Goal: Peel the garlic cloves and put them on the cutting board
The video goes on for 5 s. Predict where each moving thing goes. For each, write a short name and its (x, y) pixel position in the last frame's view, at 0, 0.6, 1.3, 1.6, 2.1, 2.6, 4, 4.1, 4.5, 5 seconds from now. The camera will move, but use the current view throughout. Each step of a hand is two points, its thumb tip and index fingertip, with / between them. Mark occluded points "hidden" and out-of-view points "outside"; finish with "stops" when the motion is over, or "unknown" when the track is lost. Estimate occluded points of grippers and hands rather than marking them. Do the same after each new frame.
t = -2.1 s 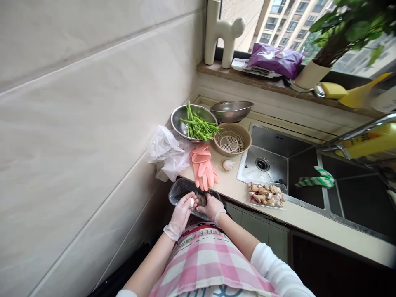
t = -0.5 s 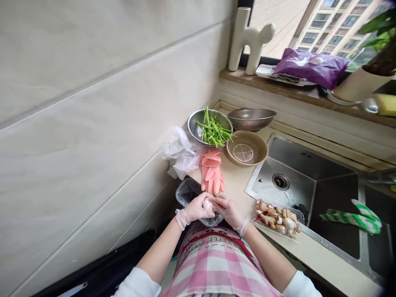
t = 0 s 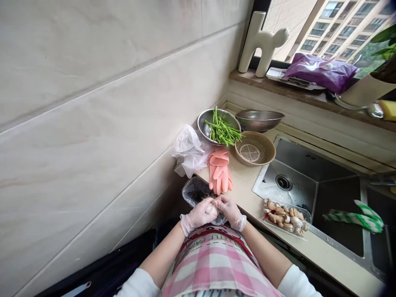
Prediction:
white garlic bulb: (212, 207) (210, 210) (211, 204) (212, 211) (208, 208) (208, 212) (209, 204) (208, 206) (208, 208) (203, 205)
left hand: (218, 214)/(217, 207) (219, 218)/(217, 209) (218, 210)/(214, 201) (212, 201)/(216, 207) (210, 197)/(216, 205) (211, 200)/(216, 208) (217, 209)/(214, 204) (217, 216)/(214, 205) (215, 215)/(212, 209) (211, 215)/(210, 200)
right hand: (214, 200)/(214, 205) (219, 213)/(215, 211) (218, 206)/(217, 206) (217, 203)/(216, 209) (215, 207)/(213, 206) (214, 211)/(215, 213) unknown

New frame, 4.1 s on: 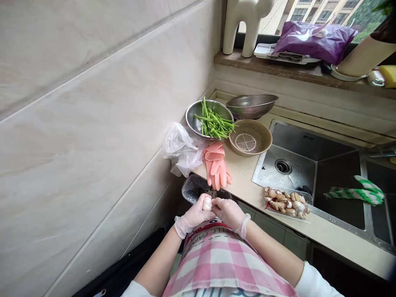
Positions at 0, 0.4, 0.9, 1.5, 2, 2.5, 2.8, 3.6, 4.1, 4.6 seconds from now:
white garlic bulb: (207, 204) (208, 206) (203, 204) (209, 210) (209, 213) (206, 204) (207, 208) stops
left hand: (217, 215)/(212, 203) (215, 213)/(212, 207) (211, 213)/(208, 198) (212, 207)/(213, 204) (206, 205)/(212, 205) (211, 212)/(210, 196) (211, 217)/(212, 200) stops
right hand: (212, 208)/(212, 211) (215, 207)/(214, 210) (214, 204)/(214, 202) (213, 210)/(214, 214) (212, 208)/(211, 216) (212, 208)/(211, 208) (213, 211)/(211, 213) (210, 214)/(211, 219) stops

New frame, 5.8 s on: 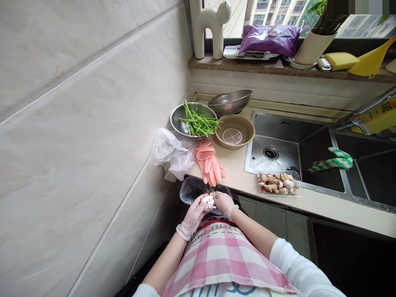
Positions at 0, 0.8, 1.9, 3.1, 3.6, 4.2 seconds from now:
white garlic bulb: (209, 202) (205, 195) (206, 197) hidden (199, 203) (211, 200)
left hand: (207, 201)/(208, 195) (205, 197)/(203, 189) (208, 198)/(207, 192) unknown

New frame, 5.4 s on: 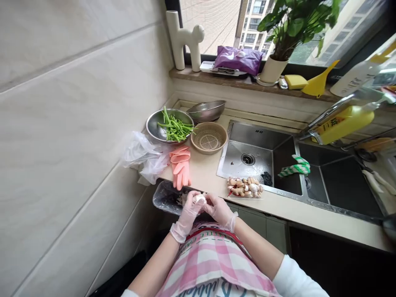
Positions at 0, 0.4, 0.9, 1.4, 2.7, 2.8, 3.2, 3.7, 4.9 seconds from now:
white garlic bulb: (199, 200) (235, 193) (245, 194) (244, 188) (250, 196) (251, 196) (246, 194) (243, 190) (253, 200)
left hand: (203, 198)/(199, 195) (241, 187)/(236, 190) (241, 183)/(245, 185) (239, 179)/(242, 178) (251, 185)/(253, 184) (251, 185)/(253, 184) (249, 185)/(247, 184) (247, 185)/(243, 182) (258, 188)/(256, 192)
right hand: (200, 204)/(201, 203) (237, 196)/(234, 194) (257, 184)/(256, 187) (252, 183)/(249, 182) (252, 183)/(253, 186) (252, 183)/(253, 186) (247, 197)/(245, 195) (245, 194)/(244, 193) (252, 195)/(250, 201)

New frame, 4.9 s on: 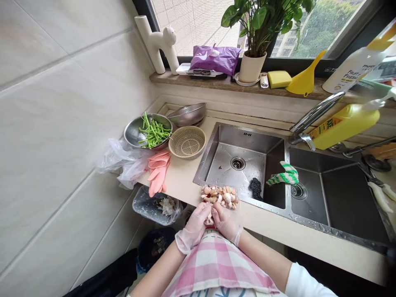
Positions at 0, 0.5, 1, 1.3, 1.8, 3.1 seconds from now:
white garlic bulb: (209, 216) (212, 207) (210, 207) (207, 209) (208, 207) (196, 198)
left hand: (212, 205)/(212, 207) (209, 197)/(213, 196) (209, 199)/(212, 194) (206, 200)/(208, 196) (208, 198)/(211, 196) (190, 195)/(190, 189)
right hand: (212, 210)/(211, 216) (232, 196)/(232, 202) (210, 210)/(211, 211) (209, 212)/(209, 214) (214, 202)/(213, 206) (228, 195)/(225, 193)

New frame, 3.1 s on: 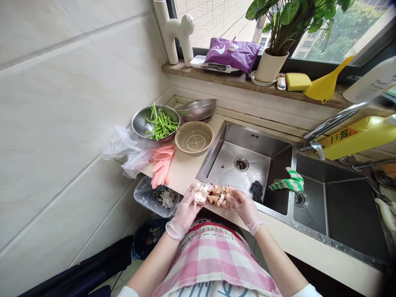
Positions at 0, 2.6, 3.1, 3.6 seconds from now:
white garlic bulb: (200, 195) (215, 208) (201, 213) (198, 199)
left hand: (195, 191)/(195, 185) (219, 197)/(220, 197) (205, 199)/(208, 204) (196, 187)/(200, 190)
right hand: (232, 195)/(229, 193) (222, 196)/(217, 196) (222, 204)/(217, 202) (209, 201)/(208, 194)

